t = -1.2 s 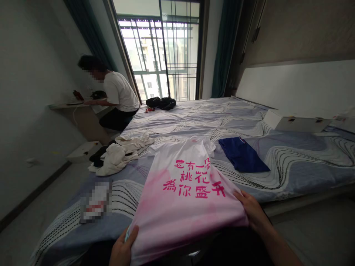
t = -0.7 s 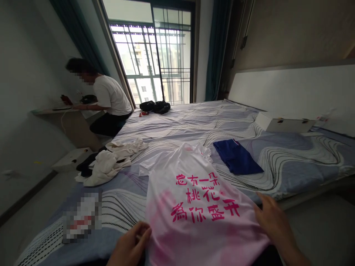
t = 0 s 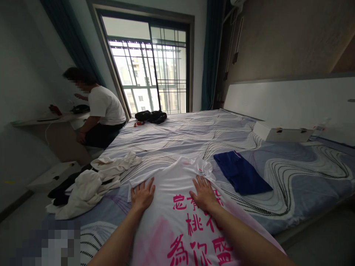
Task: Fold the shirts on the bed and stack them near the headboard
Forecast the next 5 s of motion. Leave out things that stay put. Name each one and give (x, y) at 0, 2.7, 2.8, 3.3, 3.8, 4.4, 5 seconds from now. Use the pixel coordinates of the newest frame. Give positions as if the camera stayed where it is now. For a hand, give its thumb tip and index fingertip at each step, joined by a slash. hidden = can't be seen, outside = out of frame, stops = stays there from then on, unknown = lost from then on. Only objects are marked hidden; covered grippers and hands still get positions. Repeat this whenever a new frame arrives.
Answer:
white and pink printed T-shirt: (187, 220) (185, 232) (183, 230) (185, 220) (184, 211) (180, 209) (175, 196)
left hand: (152, 185)/(151, 178) (121, 215)/(115, 213) (124, 204)/(114, 205) (120, 184)/(121, 184) (158, 171)/(156, 170) (142, 170)/(141, 171) (136, 162)/(135, 165)

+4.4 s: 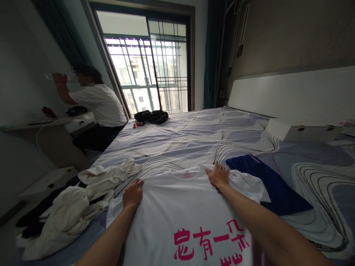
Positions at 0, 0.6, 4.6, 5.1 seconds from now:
white and pink printed T-shirt: (191, 233) (184, 214) outside outside
left hand: (142, 181)/(141, 181) (135, 171)/(134, 173) outside (107, 230)/(102, 231)
right hand: (208, 170)/(212, 164) (197, 156)/(197, 156) outside/(242, 263) (210, 224)/(208, 203)

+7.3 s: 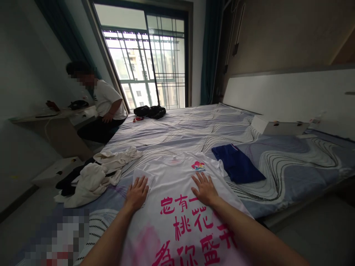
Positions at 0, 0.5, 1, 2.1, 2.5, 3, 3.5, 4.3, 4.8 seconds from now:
white and pink printed T-shirt: (182, 220) (185, 216) hidden (185, 217) (183, 221) (184, 221) (186, 219) (180, 208) (182, 209)
left hand: (146, 185)/(147, 177) (147, 185)/(148, 177) (147, 185)/(148, 177) (145, 184)/(146, 177) (129, 217)/(131, 201) (127, 208)/(126, 201) (130, 207)/(131, 200) (197, 173)/(195, 176) (186, 174)/(187, 173)
right hand: (193, 187)/(192, 175) (218, 158)/(217, 157) unknown

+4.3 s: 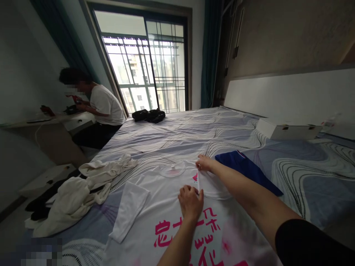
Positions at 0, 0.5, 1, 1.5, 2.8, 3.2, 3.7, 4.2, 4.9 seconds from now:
white and pink printed T-shirt: (180, 233) (182, 235) (187, 245) (184, 256) hidden (183, 242) (186, 249) (186, 250) (186, 239)
left hand: (200, 188)/(197, 191) (187, 189)/(188, 188) (194, 201)/(189, 189) outside/(134, 245) (141, 221)/(136, 205) (133, 240)/(122, 227) (110, 242)/(108, 233) (102, 239)/(107, 232) (144, 190)/(143, 181)
right hand: (198, 169)/(196, 166) (215, 178)/(211, 168) (227, 200)/(216, 190) (210, 233)/(195, 221) unknown

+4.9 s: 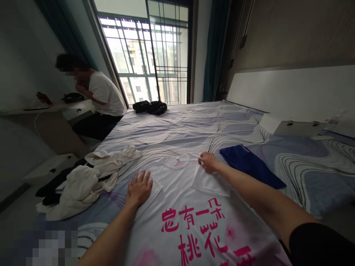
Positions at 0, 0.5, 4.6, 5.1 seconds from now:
white and pink printed T-shirt: (191, 225) (187, 240) stops
right hand: (206, 166)/(198, 163) (203, 157)/(201, 153) unknown

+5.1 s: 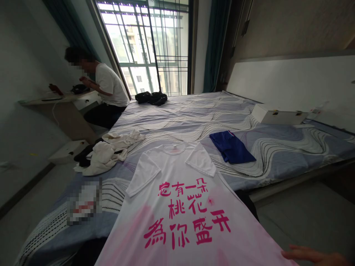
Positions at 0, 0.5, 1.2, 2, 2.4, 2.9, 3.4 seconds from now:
white and pink printed T-shirt: (180, 213) (176, 186) (174, 171) (173, 173) (174, 170) (174, 173) (175, 177)

